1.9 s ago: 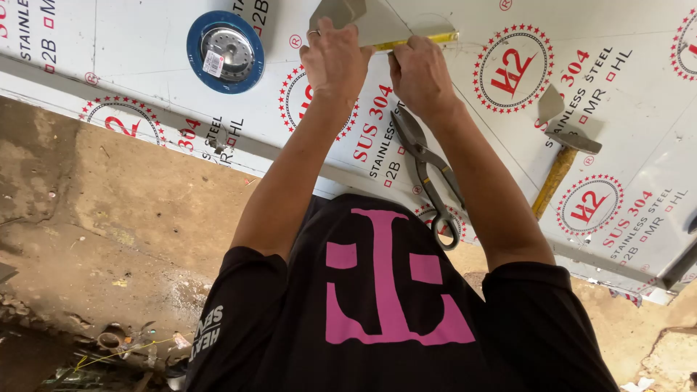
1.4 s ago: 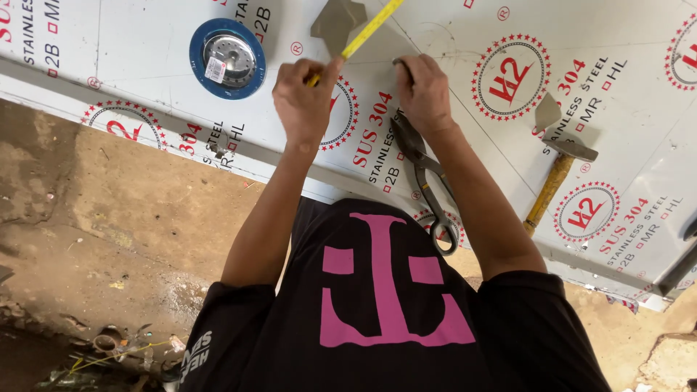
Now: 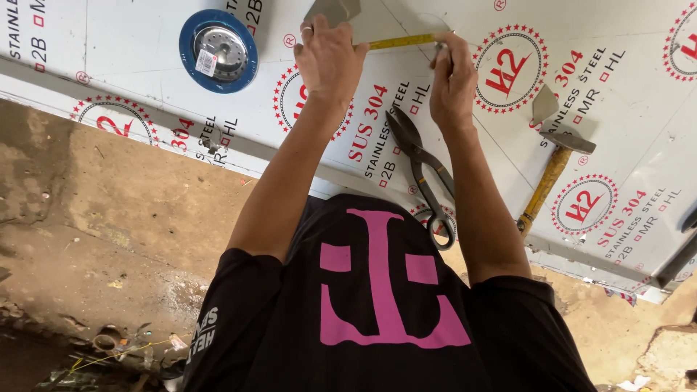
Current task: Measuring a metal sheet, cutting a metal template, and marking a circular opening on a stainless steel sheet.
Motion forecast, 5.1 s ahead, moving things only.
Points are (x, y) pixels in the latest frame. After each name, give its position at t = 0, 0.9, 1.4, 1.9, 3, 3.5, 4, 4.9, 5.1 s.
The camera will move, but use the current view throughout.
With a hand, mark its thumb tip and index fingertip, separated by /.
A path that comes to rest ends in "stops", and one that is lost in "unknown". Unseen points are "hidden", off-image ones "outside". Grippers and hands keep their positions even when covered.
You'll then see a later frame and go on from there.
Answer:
yellow tape measure: (351, 48) (360, 48) (358, 51) (356, 51) hidden (321, 151) stops
star-shaped metal template: (333, 10) (333, 10) (333, 10) (333, 10) (333, 10) (353, 15) (430, 34) stops
small dark metal scriber: (442, 49) (423, 35) (410, 57) (393, 60) (490, 144) stops
left hand: (365, 47)/(346, 38) (370, 49)/(343, 31) (372, 54)/(343, 41) (371, 52)/(342, 41) (360, 142)/(339, 114) (344, 24)/(316, 5) (419, 25)/(413, 17) (413, 27)/(407, 21) (413, 29)/(407, 23)
right hand: (444, 50)/(436, 40) (403, 52)/(417, 40) (401, 59)/(411, 50) (390, 62)/(396, 55) (484, 142)/(491, 134) (499, 110)/(512, 97) (445, 37)/(442, 26) (436, 41)/(434, 28) (436, 41)/(435, 31)

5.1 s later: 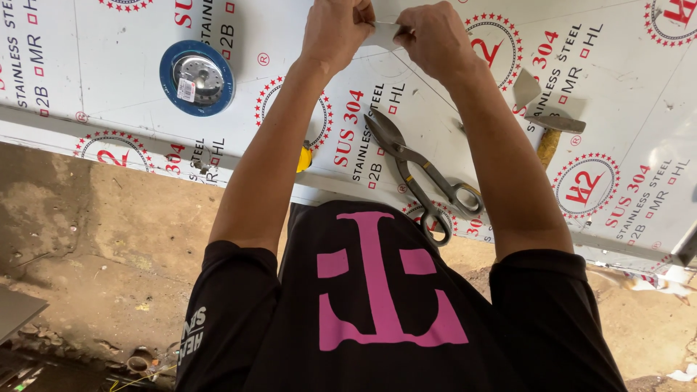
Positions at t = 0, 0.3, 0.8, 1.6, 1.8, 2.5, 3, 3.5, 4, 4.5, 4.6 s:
star-shaped metal template: (383, 34) (379, 36) (375, 37) (376, 38) (376, 38) (371, 41) (368, 28) (375, 35) stops
left hand: (373, 29)/(366, 24) (364, 33)/(361, 24) (359, 39)/(361, 31) (360, 37)/(361, 32) (358, 38)/(360, 32) (348, 46)/(349, 40) (358, 52)/(353, 51) (360, 62)/(357, 58) (354, 46)/(351, 34) (356, 50)/(353, 45) (360, 51)/(357, 46)
right hand: (401, 38)/(398, 28) (399, 36)/(397, 29) (399, 34)/(395, 30) (396, 37)/(396, 33) (396, 37)/(395, 31) (396, 37)/(399, 33) (428, 95)/(431, 82) (418, 61)/(419, 53) (396, 34)/(397, 24) (392, 37)/(394, 20) (397, 30)/(401, 20)

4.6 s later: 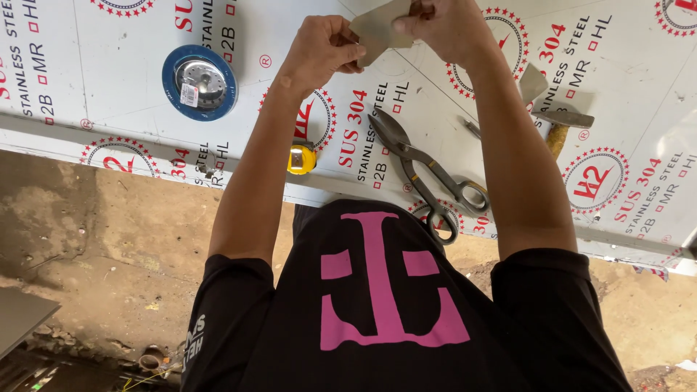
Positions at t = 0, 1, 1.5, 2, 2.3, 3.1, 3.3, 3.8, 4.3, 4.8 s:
star-shaped metal template: (380, 30) (379, 2) outside (382, 16) (393, 23) stops
large tin snips: (409, 156) (409, 156) (417, 153) (433, 137) (425, 136) stops
left hand: (363, 49)/(360, 44) (382, 27)/(373, 17) (369, 36)/(357, 25) (382, 52)/(372, 41) (391, 59)/(383, 49) stops
right hand: (400, 26)/(404, 16) (449, 221)/(460, 179) (451, 215)/(459, 186) (439, 211)/(421, 175) (429, 212)/(417, 166) (425, 213)/(414, 186) (428, 213)/(417, 192) (426, 213)/(419, 194) (429, 217)/(412, 157) (430, 220)/(416, 158)

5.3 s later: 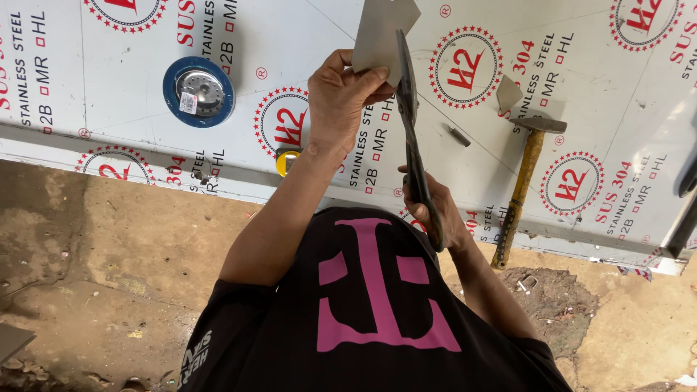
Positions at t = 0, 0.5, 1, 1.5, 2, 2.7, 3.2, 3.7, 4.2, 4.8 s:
star-shaped metal template: (383, 36) (383, 39) (380, 46) (379, 62) (378, 64) (382, 77) (380, 80) (359, 43) (365, 60) (365, 71)
large tin snips: (411, 135) (409, 137) (406, 143) (403, 147) (402, 148) (403, 143) (400, 147) (403, 156) (415, 148) (410, 151)
left hand: (381, 69)/(375, 60) (381, 71)/(375, 62) (379, 60)/(378, 57) (381, 77)/(379, 77) (380, 77)/(378, 79) (382, 88)/(382, 88) (382, 92)/(381, 93) (345, 48)/(347, 46) (350, 71)/(349, 47) (358, 78)/(351, 40)
right hand: (416, 209)/(404, 187) (398, 197)/(400, 182) (399, 203)/(399, 187) (394, 208)/(393, 189) (392, 206)/(393, 193) (409, 214)/(394, 169) (397, 213)/(388, 181) (419, 230)/(398, 194) (423, 219)/(405, 173) (420, 223)/(403, 178)

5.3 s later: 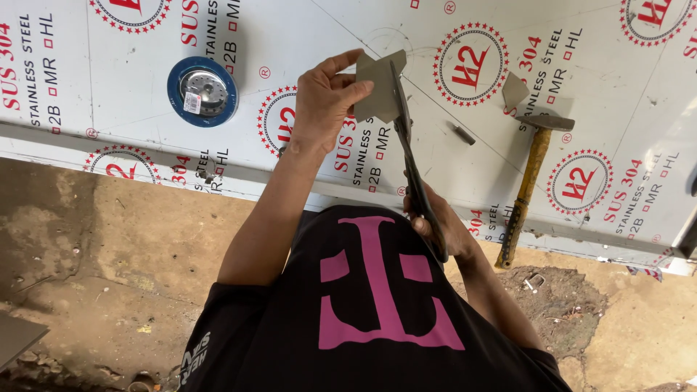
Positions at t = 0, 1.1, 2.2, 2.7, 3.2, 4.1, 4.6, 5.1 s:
star-shaped metal template: (378, 85) (380, 98) (368, 84) (350, 66) (350, 63) (369, 92) (376, 101) (335, 68)
left hand: (370, 86)/(361, 52) (379, 100)/(376, 91) (364, 88)/(362, 79) (347, 69)/(343, 57) (343, 65)/(343, 57) (365, 92)/(366, 82) (373, 101)/(374, 93) (337, 72)/(336, 66)
right hand: (417, 223)/(407, 171) (413, 225)/(404, 173) (415, 228)/(405, 179) (408, 224)/(433, 167) (410, 224)/(420, 178) (421, 225)/(406, 175) (410, 222)/(400, 183) (410, 229)/(410, 182)

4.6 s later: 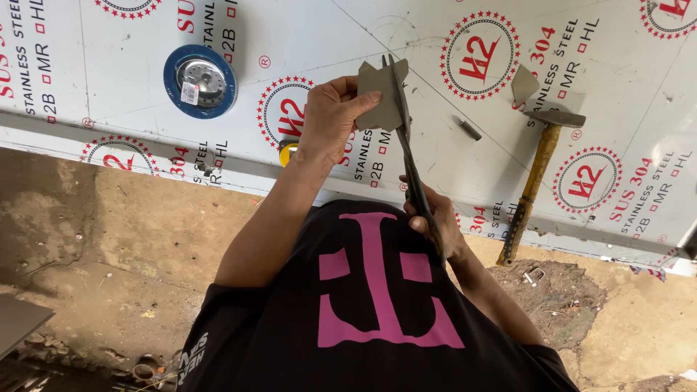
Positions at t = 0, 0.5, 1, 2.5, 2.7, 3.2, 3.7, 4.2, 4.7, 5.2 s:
star-shaped metal template: (380, 95) (339, 59) (352, 78) (363, 101) (355, 103) (351, 102) (360, 105) (332, 103) (320, 104) (331, 96)
large tin snips: (406, 150) (406, 155) (382, 150) stops
left hand: (378, 95)/(378, 86) (341, 64)/(339, 57) (348, 75)/(345, 68) (357, 98)/(358, 93) (349, 101)/(348, 97) (347, 100)/(344, 94) (356, 107)/(355, 86) (330, 106)/(330, 94) (317, 105)/(317, 95) (327, 96)/(327, 79)
right hand: (413, 221)/(403, 179) (413, 228)/(413, 178) (426, 201)/(430, 151) (425, 94)/(429, 82) (418, 93)/(421, 83) (416, 91)/(420, 90) (417, 96)/(415, 90) (417, 94)/(422, 94) (413, 92)/(417, 93) (438, 80)/(434, 83)

